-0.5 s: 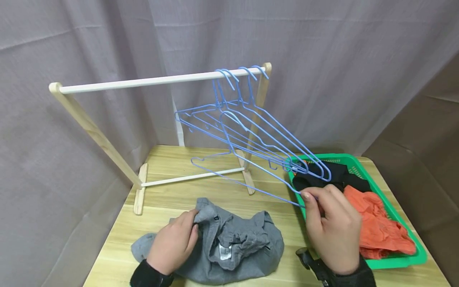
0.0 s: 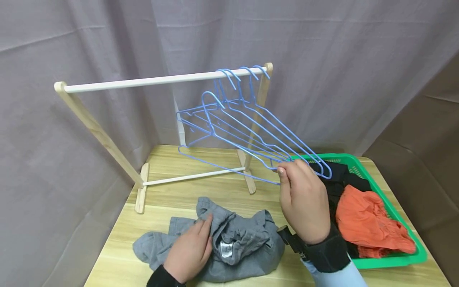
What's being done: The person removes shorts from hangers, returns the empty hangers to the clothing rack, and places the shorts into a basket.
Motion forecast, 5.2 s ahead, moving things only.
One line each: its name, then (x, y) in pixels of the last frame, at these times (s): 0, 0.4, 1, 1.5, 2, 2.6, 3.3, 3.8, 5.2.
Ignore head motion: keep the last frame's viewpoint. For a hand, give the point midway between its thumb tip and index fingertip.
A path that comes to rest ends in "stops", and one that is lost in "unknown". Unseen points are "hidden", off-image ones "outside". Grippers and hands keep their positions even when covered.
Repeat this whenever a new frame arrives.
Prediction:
blue wire hanger: (224, 154) (217, 146) (218, 124) (221, 133) (220, 130) stops
left hand: (219, 224) (220, 228) (220, 229) (218, 229) (203, 220) (197, 219) (204, 220) (196, 223) (196, 225)
right hand: (285, 169) (268, 153) (263, 138) (273, 162) (301, 205) (284, 214) (239, 223) (229, 244) unknown

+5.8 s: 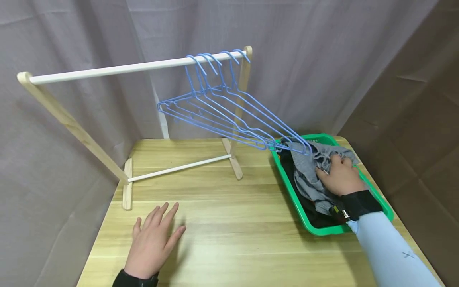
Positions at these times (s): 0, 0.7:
right hand: (334, 163) (318, 178)

